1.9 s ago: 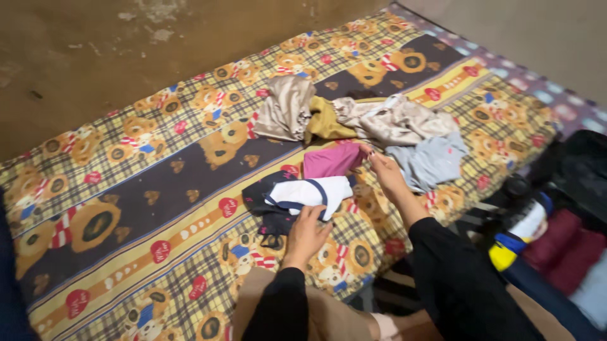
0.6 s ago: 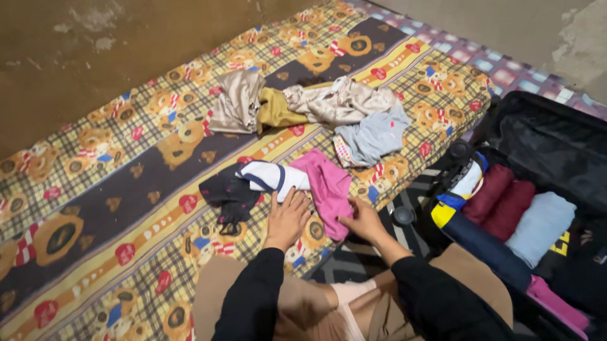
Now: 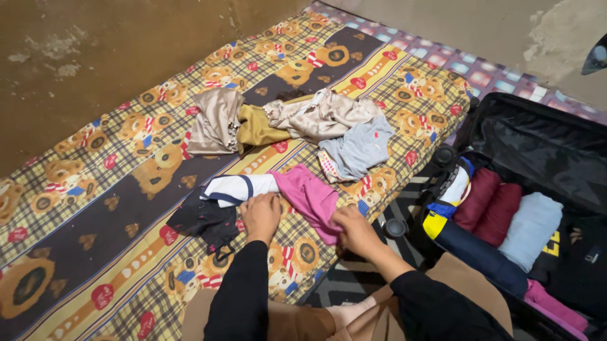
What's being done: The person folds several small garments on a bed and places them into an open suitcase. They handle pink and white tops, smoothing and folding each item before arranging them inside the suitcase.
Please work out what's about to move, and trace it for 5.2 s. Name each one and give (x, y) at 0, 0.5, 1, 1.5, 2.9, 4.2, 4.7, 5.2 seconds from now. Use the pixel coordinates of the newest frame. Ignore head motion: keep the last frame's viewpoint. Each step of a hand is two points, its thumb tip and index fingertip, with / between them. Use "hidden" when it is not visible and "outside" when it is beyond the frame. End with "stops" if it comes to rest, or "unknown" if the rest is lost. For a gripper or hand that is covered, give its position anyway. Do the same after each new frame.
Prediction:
pink garment: (309, 199) (312, 212) (291, 223) (286, 228) (284, 250) (300, 233) stops
left hand: (277, 199)/(273, 197) (309, 224)/(291, 213) (252, 225)/(253, 225) (237, 227)/(235, 225) (212, 259)/(214, 249) (268, 211)/(263, 205) (277, 237)/(282, 220) (276, 251)/(279, 231)
right hand: (344, 232)/(336, 223) (327, 277)/(326, 277) (330, 280)/(327, 281) (324, 295)/(321, 289) (350, 284)/(344, 280) (335, 219)/(338, 212) (318, 254)/(320, 238) (319, 248)/(324, 230)

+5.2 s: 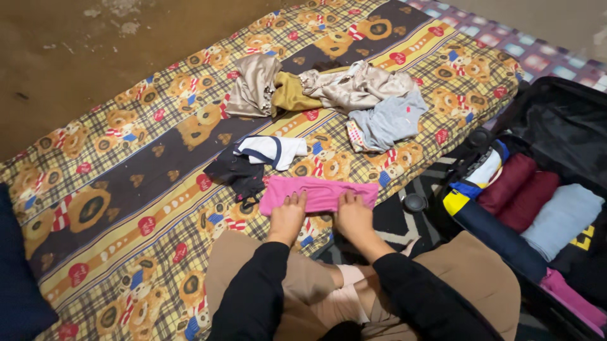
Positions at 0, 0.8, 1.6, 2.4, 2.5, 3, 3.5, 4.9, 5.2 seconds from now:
pink garment: (320, 194) (337, 191) (320, 203) (324, 185) (325, 185) (330, 186) (330, 187) (325, 183) (328, 178)
left hand: (297, 209)/(302, 192) (308, 199)/(310, 199) (316, 193)/(316, 184) (298, 206)/(300, 208) (297, 205)/(298, 207) (314, 208)/(306, 205) (320, 182)/(316, 175) (314, 190)/(314, 170) (312, 214)/(314, 204)
right hand: (337, 212)/(344, 196) (363, 177)/(342, 178) (351, 179)/(340, 184) (350, 208)/(344, 205) (353, 204)/(345, 206) (350, 188)/(359, 174) (346, 187)/(351, 186) (339, 180)/(335, 164) (337, 208)/(334, 202)

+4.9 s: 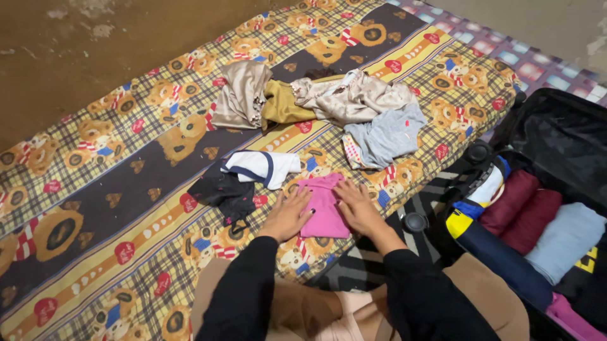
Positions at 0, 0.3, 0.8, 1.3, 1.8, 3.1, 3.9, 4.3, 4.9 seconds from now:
left hand: (312, 214)/(311, 192) (311, 242)/(312, 231) (309, 236)/(312, 227) (307, 221)/(305, 216) (308, 216)/(304, 211) (309, 217)/(304, 208) (310, 212)/(298, 217) (314, 217)/(313, 208) (306, 214)/(303, 206)
right hand: (338, 203)/(334, 186) (337, 236)/(334, 228) (340, 235)/(336, 226) (347, 218)/(346, 217) (342, 215)/(349, 212) (345, 217)/(343, 210) (341, 211)/(348, 204) (340, 217)/(334, 208) (342, 214)/(341, 207)

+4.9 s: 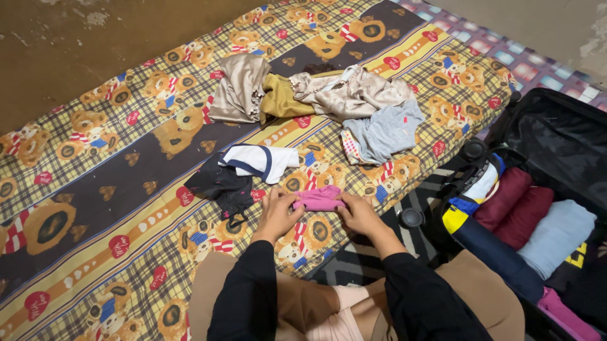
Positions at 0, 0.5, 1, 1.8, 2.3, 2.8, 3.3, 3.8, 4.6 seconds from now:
pink garment: (319, 199) (319, 199) (317, 198) (311, 198) (316, 208) (356, 217) (533, 263) (605, 318) (592, 316)
left hand: (302, 208)/(299, 201) (303, 203)/(298, 197) (299, 199)/(289, 200) (298, 203)/(291, 197) (300, 210)/(293, 201) (327, 215)/(324, 204) (476, 237)/(477, 224) (555, 291)/(559, 277) (547, 297)/(555, 296)
right hand: (338, 209)/(336, 201) (338, 199)/(339, 193) (334, 191)/(341, 189) (328, 199)/(326, 185) (330, 212)/(331, 207) (367, 213)/(372, 208) (519, 268)/(522, 255) (597, 329)/(602, 320) (587, 333)/(588, 324)

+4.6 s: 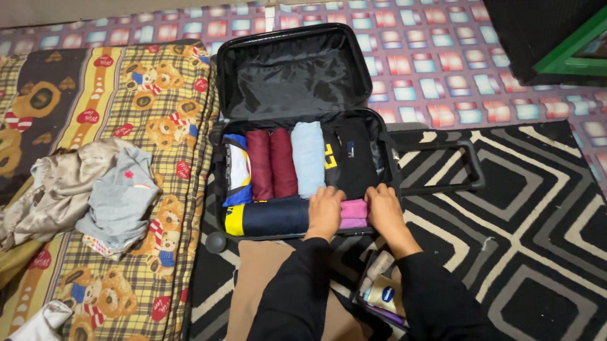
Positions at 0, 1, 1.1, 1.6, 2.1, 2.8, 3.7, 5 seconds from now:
white top with navy trim: (40, 323) (40, 323) (40, 323) (40, 323) (40, 323) (40, 323) (40, 323) outside
left hand: (340, 206)/(343, 200) (340, 203)/(344, 199) (334, 202)/(337, 198) (322, 201)/(325, 201) (324, 202)/(324, 201) (330, 206)/(331, 205) (200, 257)/(192, 251) outside
right hand: (374, 206)/(369, 200) (377, 201)/(370, 197) (375, 199)/(369, 196) (337, 210)/(332, 203) (336, 212)/(332, 205) (366, 205)/(364, 204) (261, 209)/(257, 201) outside/(45, 312)

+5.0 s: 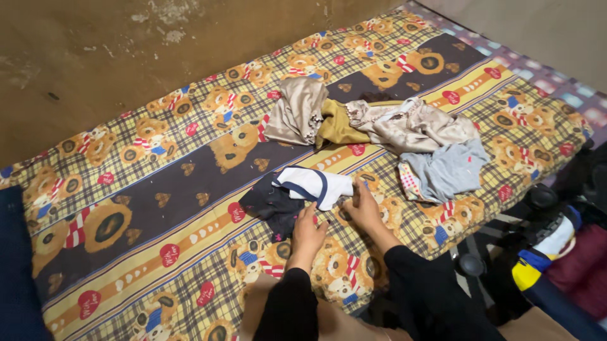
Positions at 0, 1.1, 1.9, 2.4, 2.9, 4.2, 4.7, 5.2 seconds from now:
white top with navy trim: (315, 187) (364, 253) (356, 249) (373, 237) (372, 239) (355, 228) (359, 228) (365, 231)
left hand: (326, 223)/(314, 203) (329, 239)/(335, 234) (341, 254)/(335, 249) (323, 225)/(328, 216) (329, 231)/(351, 225) (322, 262)/(319, 250) (296, 240)/(294, 232) (284, 266)/(281, 259)
right hand: (344, 203)/(357, 177) (429, 240)/(435, 222) (379, 283)/(401, 254) (472, 239)/(484, 223) (410, 240)/(409, 231) (424, 209)/(433, 187) (424, 255)/(424, 245) (470, 275)/(466, 275)

